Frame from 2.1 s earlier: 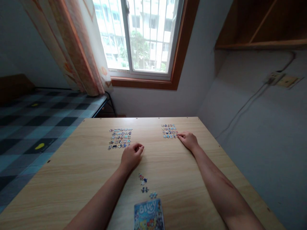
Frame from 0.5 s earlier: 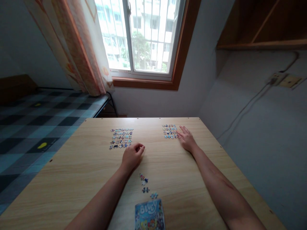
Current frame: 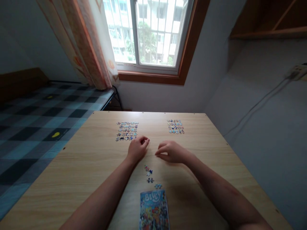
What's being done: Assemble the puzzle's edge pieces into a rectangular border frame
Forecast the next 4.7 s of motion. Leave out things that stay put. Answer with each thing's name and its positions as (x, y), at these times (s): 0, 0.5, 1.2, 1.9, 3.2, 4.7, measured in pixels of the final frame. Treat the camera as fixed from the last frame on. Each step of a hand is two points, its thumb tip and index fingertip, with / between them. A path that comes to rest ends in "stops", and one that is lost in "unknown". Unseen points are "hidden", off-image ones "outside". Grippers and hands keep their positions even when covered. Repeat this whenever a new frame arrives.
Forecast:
pinkish puzzle piece: (147, 169) (158, 152) (172, 136) stops
white and navy puzzle piece: (150, 172) (150, 172) (150, 172) (150, 172) (176, 138) (175, 136)
right hand: (159, 155)/(156, 157) (160, 153)/(158, 154) (172, 136)/(171, 137) (160, 152)/(159, 153) (177, 139)/(177, 141) (176, 138)/(174, 139)

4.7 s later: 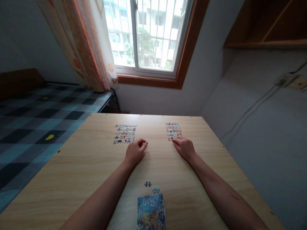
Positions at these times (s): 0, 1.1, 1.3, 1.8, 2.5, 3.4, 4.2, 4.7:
dark multicolored puzzle piece: (148, 184) (149, 185) (150, 178) (175, 148) (176, 140) stops
light blue puzzle piece: (156, 190) (156, 190) (156, 190) (156, 190) (156, 190) (156, 190) (156, 190) (176, 153)
right hand: (174, 141)/(172, 142) (155, 183)/(148, 185) (156, 178)/(150, 179) (177, 149)/(175, 150) (178, 141)/(176, 141) (176, 141)/(175, 141) (162, 186)/(155, 189) (180, 153)/(175, 154)

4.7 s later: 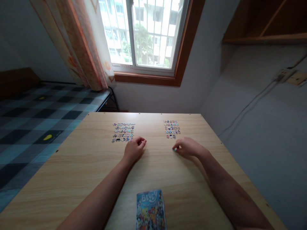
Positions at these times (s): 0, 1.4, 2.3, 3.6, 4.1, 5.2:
light blue puzzle piece: (175, 150) (177, 138) stops
left hand: (145, 141)/(145, 144) (145, 142)/(145, 144) (145, 143)/(145, 144) (145, 147)/(146, 149) (146, 147)/(147, 149) (147, 150)/(148, 152)
right hand: (178, 150)/(173, 151) (184, 130)/(186, 139) (176, 149)/(181, 159) (162, 153)/(166, 153) (161, 152)/(165, 154) (161, 152)/(164, 154)

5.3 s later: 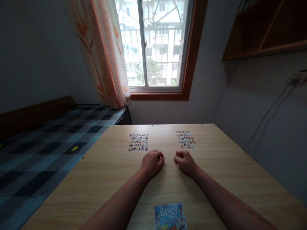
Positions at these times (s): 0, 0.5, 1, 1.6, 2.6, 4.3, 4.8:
blue and white edge piece: (146, 145) (146, 145) (148, 146) (150, 146) (166, 155) stops
pale blue patterned edge piece: (134, 135) (134, 135) (134, 135) (134, 135) (134, 135) hidden (144, 132)
left hand: (163, 158)/(163, 160) (162, 159)/(163, 160) (151, 150)/(147, 143) (156, 152)/(154, 146) (163, 156)/(165, 155) unknown
right hand: (177, 160)/(180, 162) (177, 159)/(180, 162) (177, 160)/(180, 163) (176, 159)/(181, 162) (172, 159)/(166, 155) stops

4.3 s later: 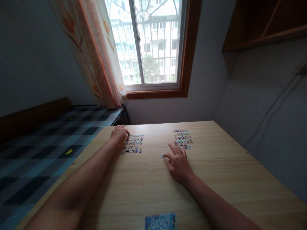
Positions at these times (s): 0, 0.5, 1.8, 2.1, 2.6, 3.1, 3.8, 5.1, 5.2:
pale blue patterned edge piece: hidden (139, 133) (162, 160) (163, 159) (165, 161) stops

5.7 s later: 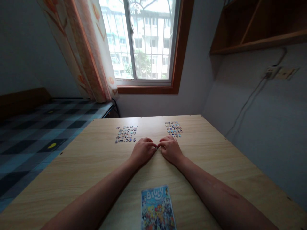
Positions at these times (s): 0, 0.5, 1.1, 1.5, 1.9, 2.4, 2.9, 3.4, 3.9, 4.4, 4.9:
left hand: (154, 148)/(157, 148) (154, 147)/(156, 149) (154, 147)/(156, 148) (154, 147)/(156, 148) (154, 148)/(157, 147) (159, 154)/(161, 148) (159, 156)/(161, 147) (160, 155)/(162, 147) (160, 157)/(161, 147) stops
right hand: (161, 146)/(157, 148) (161, 146)/(157, 148) (159, 147)/(158, 148) (159, 146)/(158, 148) (168, 139)/(163, 137) (167, 141)/(163, 140) (168, 141)/(163, 141) (169, 140)/(165, 140) (169, 140)/(165, 141) (168, 141)/(164, 142) (168, 140)/(164, 137)

